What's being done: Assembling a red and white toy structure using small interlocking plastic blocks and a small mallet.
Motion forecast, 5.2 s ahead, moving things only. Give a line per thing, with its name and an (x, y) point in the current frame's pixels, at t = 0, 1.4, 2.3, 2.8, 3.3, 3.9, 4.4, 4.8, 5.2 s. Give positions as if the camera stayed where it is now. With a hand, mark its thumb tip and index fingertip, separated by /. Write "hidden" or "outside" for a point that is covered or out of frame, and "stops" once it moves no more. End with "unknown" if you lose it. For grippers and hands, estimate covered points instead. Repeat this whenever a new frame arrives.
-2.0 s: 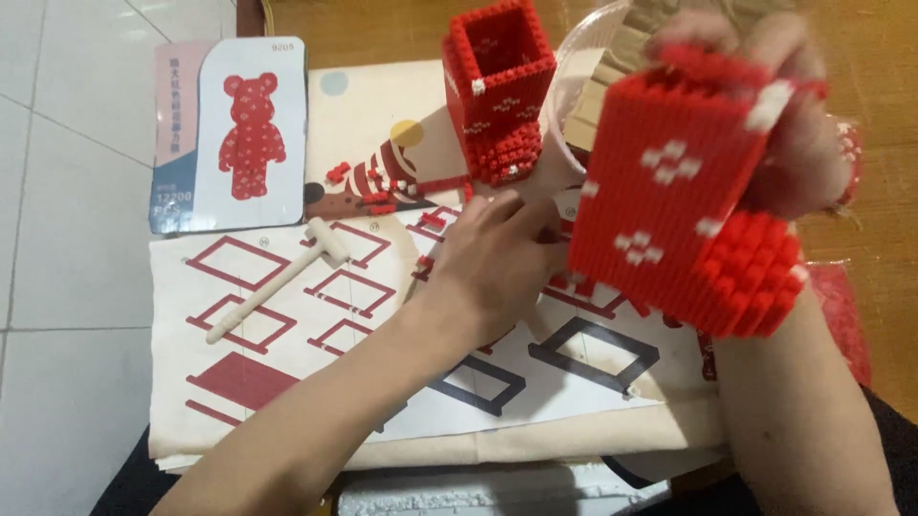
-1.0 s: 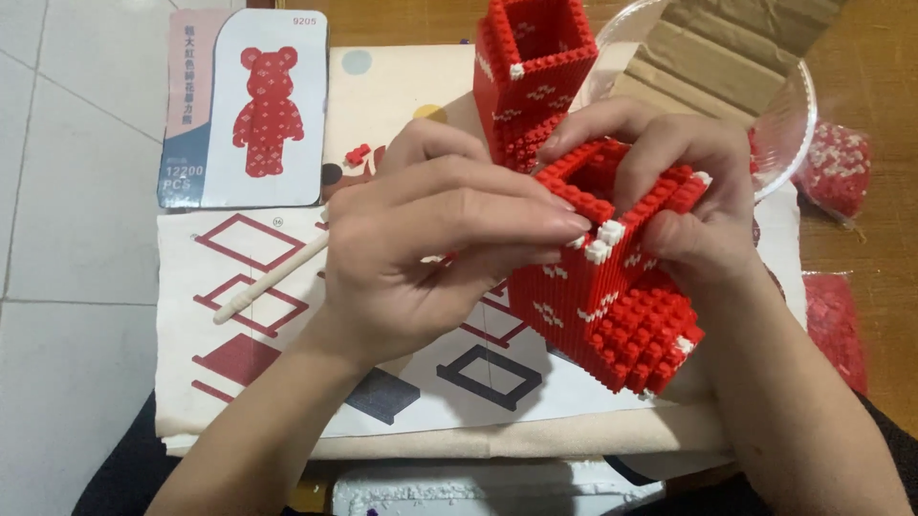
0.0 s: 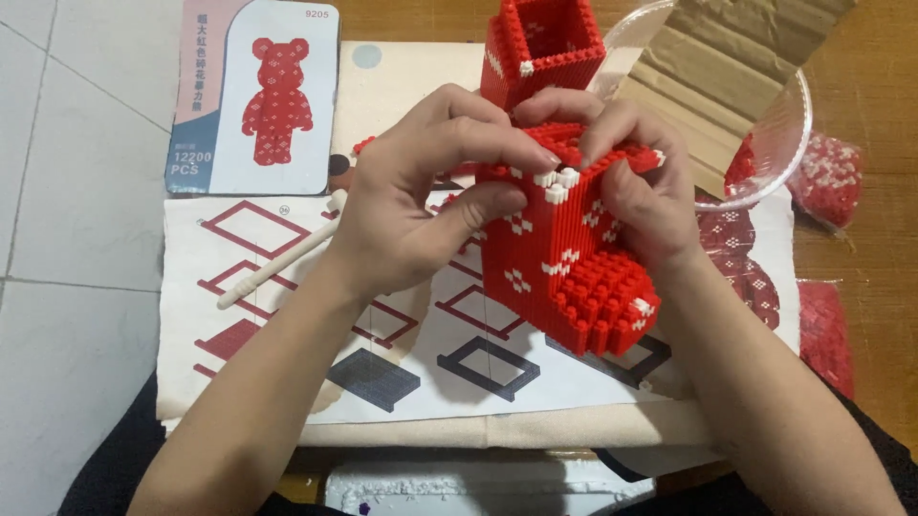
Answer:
red and white block leg: (571, 244) (569, 250) (569, 247) (564, 243) (569, 247) (560, 244) (552, 245) (524, 253) (519, 250)
thin red block frame layer: (591, 146) (587, 160) (603, 155) (596, 155) (597, 153) (588, 151) (583, 163) (558, 226) (656, 164)
tiny red and white block piece: hidden (521, 189) (517, 213) (508, 217) (516, 221) (510, 217) (489, 172) hidden hidden
left hand: (521, 203)/(535, 173) (523, 204)/(529, 186) (542, 254)/(536, 197) (535, 231)/(521, 206) (543, 238)/(531, 210) (538, 241)/(525, 206) (494, 193)/(464, 184) (427, 207)/(464, 211) (392, 213)/(439, 215)
right hand: (611, 181)/(591, 177) (595, 203)/(580, 194) (613, 195)/(593, 191) (600, 201)/(588, 194) (600, 200)/(588, 189) (586, 195)/(579, 188) (575, 219)/(570, 200) (537, 304)/(560, 267) (623, 241)/(603, 189)

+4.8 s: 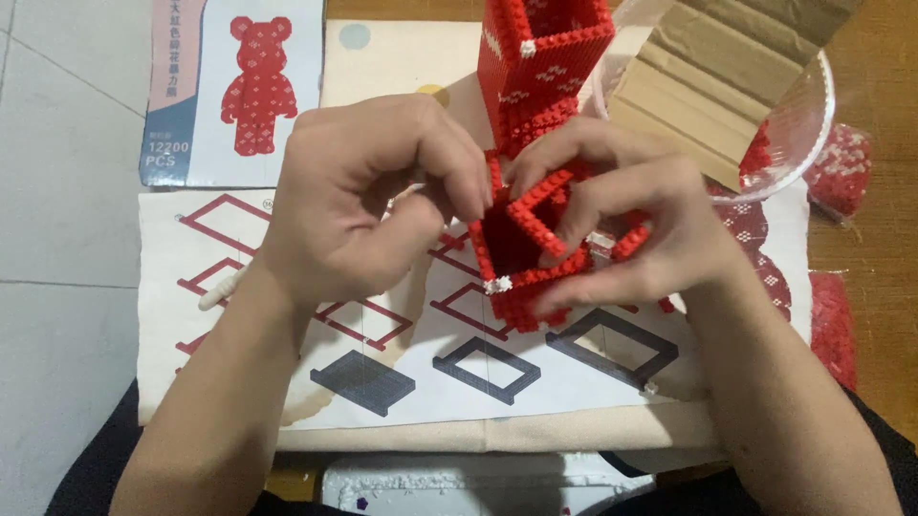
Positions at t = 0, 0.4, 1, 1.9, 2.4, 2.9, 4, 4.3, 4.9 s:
red and white block leg: (531, 258) (526, 257) (526, 257) (536, 265) (535, 265) (540, 257) (551, 262) (543, 256) (514, 274)
thin red block frame layer: (567, 226) (679, 161) (560, 269) (540, 247) (539, 245) (545, 228) (570, 128) (555, 120) hidden
left hand: (423, 210)/(465, 215) (386, 213)/(437, 215) (526, 316)/(528, 220) (483, 264)/(486, 242) (476, 251)/(490, 232) (490, 240)/(493, 225) (534, 300)/(506, 96) (516, 284)/(516, 98) (343, 141)/outside
right hand: (543, 310)/(569, 271) (640, 246)/(618, 187) (506, 349)/(558, 253) (578, 317)/(584, 273) (594, 304)/(581, 266) (570, 295)/(574, 261) (514, 296)/(622, 83) (522, 291)/(604, 118) (525, 308)/(505, 188)

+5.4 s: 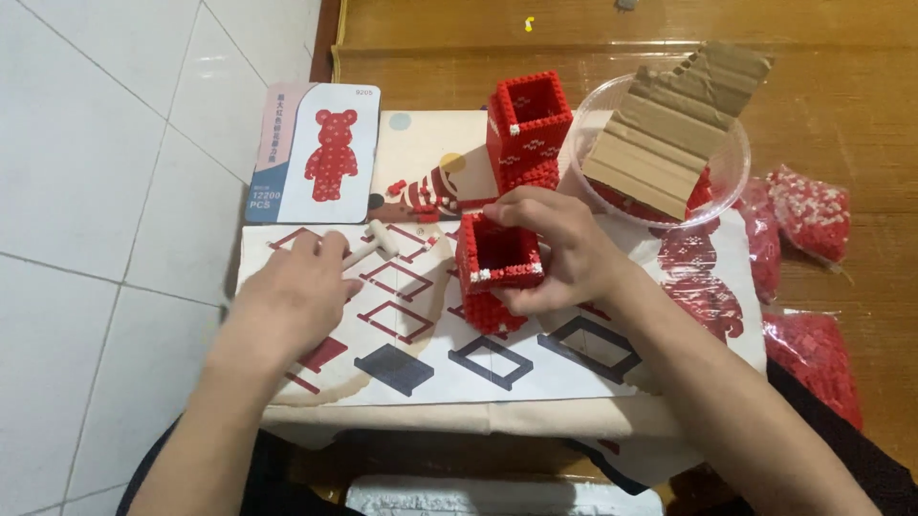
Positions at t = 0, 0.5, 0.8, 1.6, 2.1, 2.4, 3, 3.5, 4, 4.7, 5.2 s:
red and white block leg: (498, 267) (494, 269) (492, 273) (508, 272) (511, 272) (515, 267) (550, 252) (522, 247) stops
small cream mallet: (359, 252) (465, 232) (455, 214) (466, 217) (419, 194) (410, 190) (387, 162) (411, 172) (509, 211) (471, 197) (392, 229)
left hand: (346, 276)/(334, 259) (409, 245)/(427, 250) (413, 230)/(414, 243) (418, 222)/(421, 230) (432, 207)/(426, 214) (411, 200)/(427, 205) (379, 182)/(402, 195) (398, 192)/(415, 200) (472, 215)/(470, 226) (438, 224)/(434, 234) (404, 237)/(427, 238)
right hand: (488, 291)/(488, 223) (490, 301)/(487, 226) (490, 306)/(487, 233) (500, 301)/(500, 223) (512, 301)/(501, 222) (516, 295)/(513, 223) (535, 288)/(537, 198) (506, 270)/(534, 192) (508, 282)/(535, 205) stops

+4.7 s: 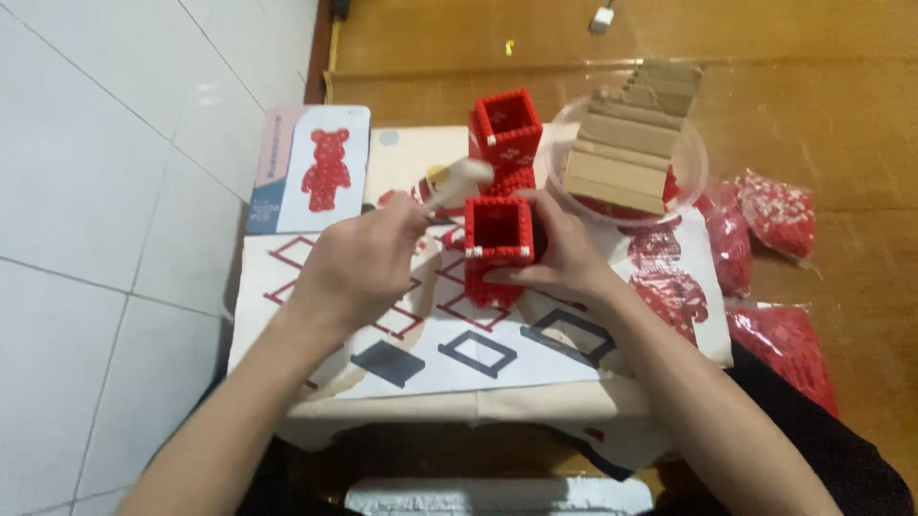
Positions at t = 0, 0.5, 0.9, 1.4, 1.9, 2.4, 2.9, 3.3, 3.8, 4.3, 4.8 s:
red and white block leg: (496, 249) (499, 246) (494, 239) (495, 247) (491, 245) (493, 243) (494, 252) (517, 248) (525, 271) (512, 245) (532, 208)
small cream mallet: (445, 191) (373, 221) (391, 207) (448, 252) (433, 193) (484, 167) (485, 219) (393, 150) (381, 177) stops
left hand: (417, 218)/(415, 228) (387, 230)/(408, 230) (369, 254)/(386, 257) (417, 273)/(421, 285) (411, 225)/(434, 252) (443, 191)/(458, 215) (437, 219)/(449, 256) (374, 172)/(369, 183) (518, 313)/(501, 205) (505, 294)/(469, 179) (475, 260)/(466, 247)
right hand: (489, 280)/(505, 203) (492, 277)/(508, 198) (487, 273)/(504, 191) (491, 276)/(506, 200) (489, 279)/(502, 194) (488, 278)/(501, 196) (490, 282)/(501, 202) (506, 268)/(540, 184) (547, 266)/(545, 200) (513, 303)/(527, 162) (519, 264)/(554, 151)

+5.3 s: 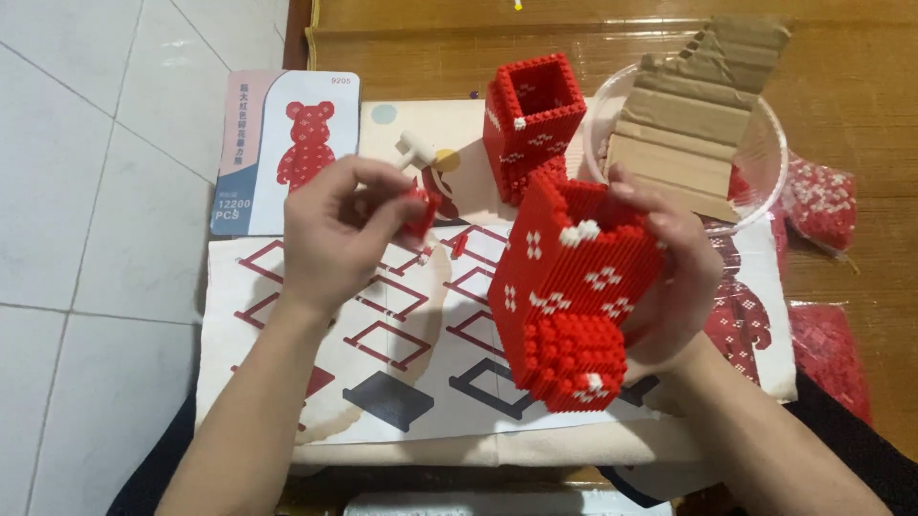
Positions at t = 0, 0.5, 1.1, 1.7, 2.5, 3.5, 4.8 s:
red and white block leg: (571, 290) (513, 300) (497, 317) (501, 311) (512, 287) (521, 306) (521, 306)
corrugated cardboard piece: (691, 118) (691, 118) (691, 118) (691, 118) (698, 104) (318, 169) (696, 34)
angled red block strip: (416, 214) (379, 220) (381, 204) stops
left hand: (420, 203)/(410, 190) (405, 203)/(406, 196) (469, 310)/(466, 298) (469, 313)/(460, 300) (481, 314)/(476, 299) (337, 182)/(318, 173) (616, 42)/(621, 48)
right hand: (534, 303)/(650, 226) (510, 331)/(542, 289) (517, 350)/(520, 288) (535, 340)/(500, 297) (668, 203)/(665, 170) (626, 118)/(624, 88) (760, 58)/(808, 14)

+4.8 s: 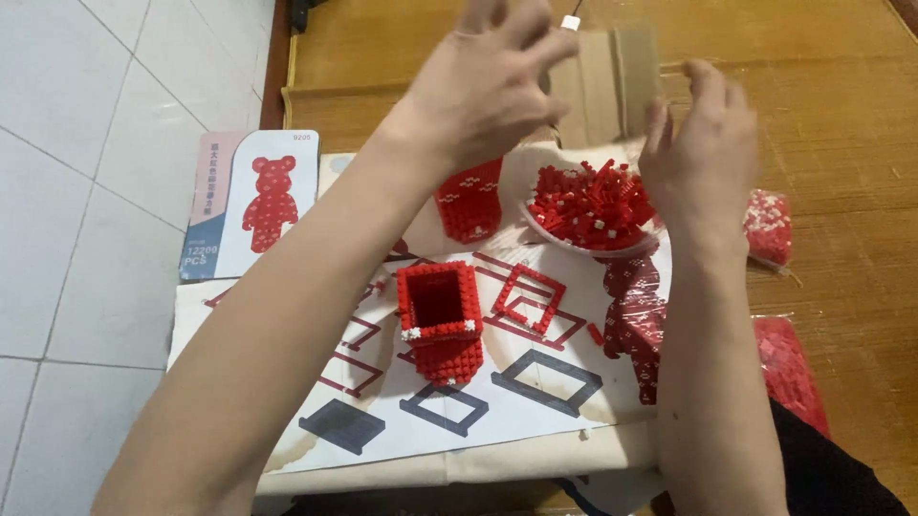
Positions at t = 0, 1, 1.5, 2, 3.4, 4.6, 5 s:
red and white block leg: (440, 320) (440, 320) (440, 320) (440, 320) (435, 315) (420, 316) (419, 317)
corrugated cardboard piece: (602, 86) (589, 114) (583, 121) stops
small red brick: hidden hidden hidden (578, 192) (467, 247) (411, 330) (411, 332)
left hand: (533, 96)/(538, 101) (585, 182)/(580, 185) (588, 178)/(576, 186) (558, 213)/(572, 186) (386, 344)/(391, 329) (387, 351)/(390, 334) (388, 355)/(388, 339)
right hand: (661, 103)/(694, 67) (630, 165)/(680, 142) (669, 84)/(697, 63) (594, 228)/(600, 180) (440, 265)/(464, 240) (408, 348)/(436, 342) (411, 353)/(439, 343)

